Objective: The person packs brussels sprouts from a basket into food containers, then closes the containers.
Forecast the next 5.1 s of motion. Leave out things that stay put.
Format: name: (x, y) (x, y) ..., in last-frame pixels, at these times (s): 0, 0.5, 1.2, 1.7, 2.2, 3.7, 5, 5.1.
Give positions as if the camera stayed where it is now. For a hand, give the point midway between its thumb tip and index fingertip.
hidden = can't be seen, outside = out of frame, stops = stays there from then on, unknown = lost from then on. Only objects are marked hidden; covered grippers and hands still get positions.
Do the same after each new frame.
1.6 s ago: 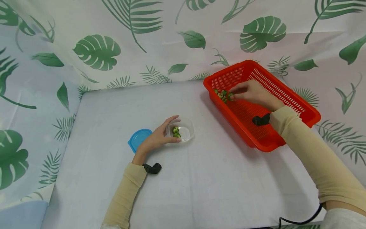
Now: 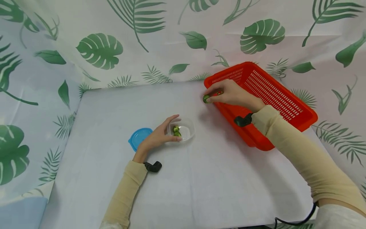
dark green brussels sprout: (206, 99) (198, 105) (191, 114) (185, 120) (182, 124) (182, 128) stops
right hand: (212, 98) (204, 103) (195, 113) (190, 120) (187, 124) (186, 130) (185, 127) (186, 126)

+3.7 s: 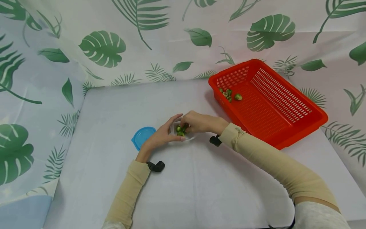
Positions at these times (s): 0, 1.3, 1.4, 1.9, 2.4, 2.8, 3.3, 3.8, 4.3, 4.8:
right hand: (190, 130) (189, 126) (189, 125) (190, 121) (196, 113) (203, 103) (218, 93) (226, 88) (232, 88) (235, 88)

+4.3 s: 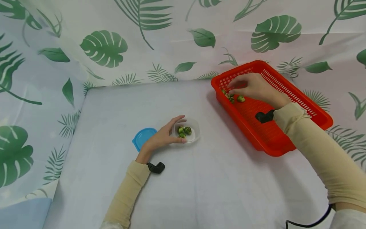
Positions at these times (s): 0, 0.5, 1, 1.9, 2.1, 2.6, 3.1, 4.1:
right hand: (235, 90) (238, 89) (241, 89) (246, 96) (244, 97) (244, 98) (245, 97) (243, 95)

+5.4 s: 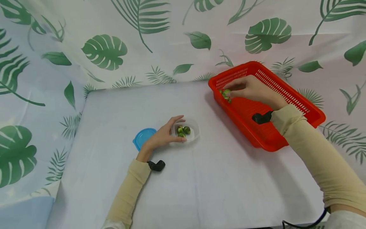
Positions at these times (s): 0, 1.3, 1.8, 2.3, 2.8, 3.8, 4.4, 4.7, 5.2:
bright green brussels sprout: (226, 94) (208, 106) (199, 112) (194, 118) (190, 127) (187, 137) (187, 137) (188, 137) (190, 140)
right hand: (231, 93) (214, 105) (205, 112) (200, 118) (196, 125) (192, 138) (191, 139) (191, 138) (192, 133)

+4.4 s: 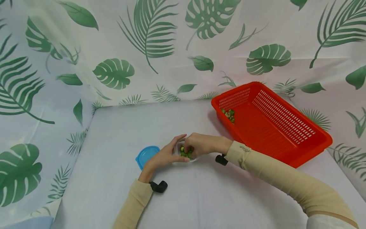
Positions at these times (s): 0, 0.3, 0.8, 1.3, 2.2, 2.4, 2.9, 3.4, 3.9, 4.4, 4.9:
right hand: (194, 156) (193, 155) (194, 150) (196, 144) (206, 131) (209, 129) (221, 120) (229, 117) (233, 114) stops

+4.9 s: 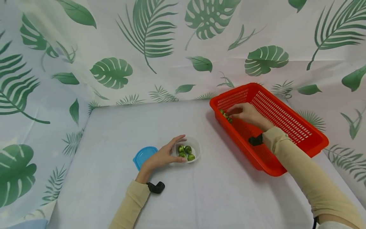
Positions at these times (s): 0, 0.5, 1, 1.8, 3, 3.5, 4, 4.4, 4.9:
pale green brussels sprout: hidden (229, 114) (227, 115) (228, 115) (228, 110) (226, 110) (220, 112) (214, 115) (206, 121)
right hand: (234, 115) (234, 113) (232, 115) (234, 114) (232, 109) (230, 108) (224, 109) (219, 114) (211, 120)

